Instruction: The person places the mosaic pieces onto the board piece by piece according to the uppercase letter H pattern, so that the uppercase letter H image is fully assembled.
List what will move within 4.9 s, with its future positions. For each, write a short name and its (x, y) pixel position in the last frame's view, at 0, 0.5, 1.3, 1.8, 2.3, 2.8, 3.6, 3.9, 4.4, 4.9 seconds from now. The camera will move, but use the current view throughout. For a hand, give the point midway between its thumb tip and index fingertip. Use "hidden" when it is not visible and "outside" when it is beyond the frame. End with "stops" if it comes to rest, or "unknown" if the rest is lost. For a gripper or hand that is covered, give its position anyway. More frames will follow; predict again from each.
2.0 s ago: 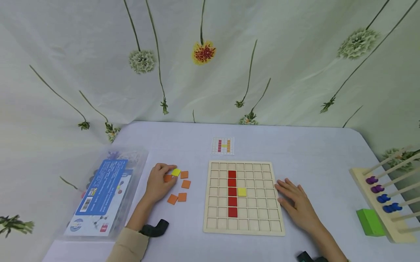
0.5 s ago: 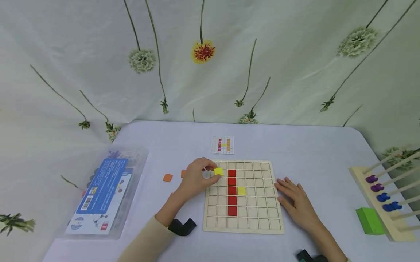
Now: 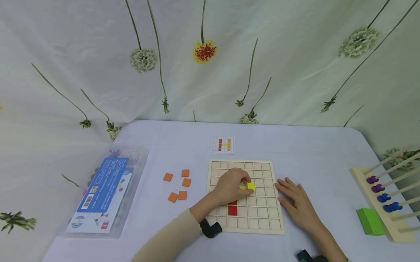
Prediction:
orange square tile: (168, 177) (168, 177) (168, 177) (168, 177) (168, 177) (168, 177) (170, 172) (183, 167) (233, 167) (258, 167)
left hand: (242, 187) (244, 190) (219, 175) (169, 169) (160, 173) (161, 176) (164, 172) (177, 167) (225, 167) (250, 168)

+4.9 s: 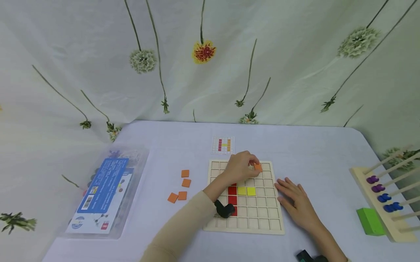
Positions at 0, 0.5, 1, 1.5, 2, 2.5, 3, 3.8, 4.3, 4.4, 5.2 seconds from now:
orange square tile: (185, 173) (185, 173) (185, 173) (185, 173) (185, 173) (185, 173) (185, 173) (182, 170) (215, 167) (225, 168) (260, 183)
left hand: (250, 168) (250, 173) (252, 172) (216, 161) (174, 163) (174, 170) (175, 173) (174, 170) (206, 169) (216, 170) (250, 182)

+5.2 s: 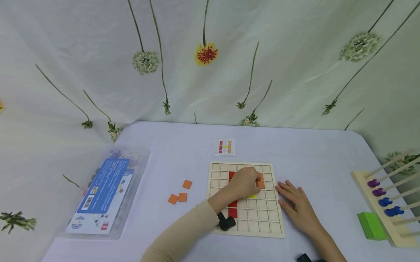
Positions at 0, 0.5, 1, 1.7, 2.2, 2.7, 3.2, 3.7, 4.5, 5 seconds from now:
orange square tile: (187, 185) (187, 185) (187, 185) (187, 185) (187, 185) (188, 183) (190, 175) (233, 184) (261, 193) (262, 193)
left hand: (250, 184) (250, 180) (207, 170) (178, 179) (179, 183) (179, 183) (182, 176) (225, 184) (253, 193) (253, 192)

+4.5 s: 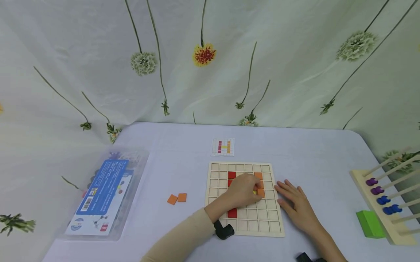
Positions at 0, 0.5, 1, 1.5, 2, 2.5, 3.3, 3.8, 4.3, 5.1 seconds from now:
orange square tile: (182, 197) (182, 197) (182, 197) (182, 197) (182, 197) (182, 197) (195, 186) (247, 193) (261, 203) (262, 204)
left hand: (252, 193) (252, 192) (212, 185) (175, 190) (174, 196) (174, 198) (188, 187) (238, 194) (253, 202) (254, 203)

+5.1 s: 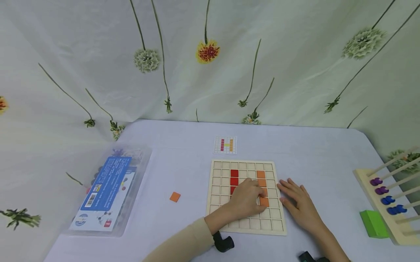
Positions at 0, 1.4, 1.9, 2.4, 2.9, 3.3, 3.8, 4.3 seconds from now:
orange square tile: (175, 196) (175, 196) (175, 196) (177, 197) (190, 194) (236, 200) (264, 208) (266, 212)
left hand: (256, 201) (169, 195) (168, 197) (169, 197) (184, 194) (230, 200) (257, 209) (259, 212)

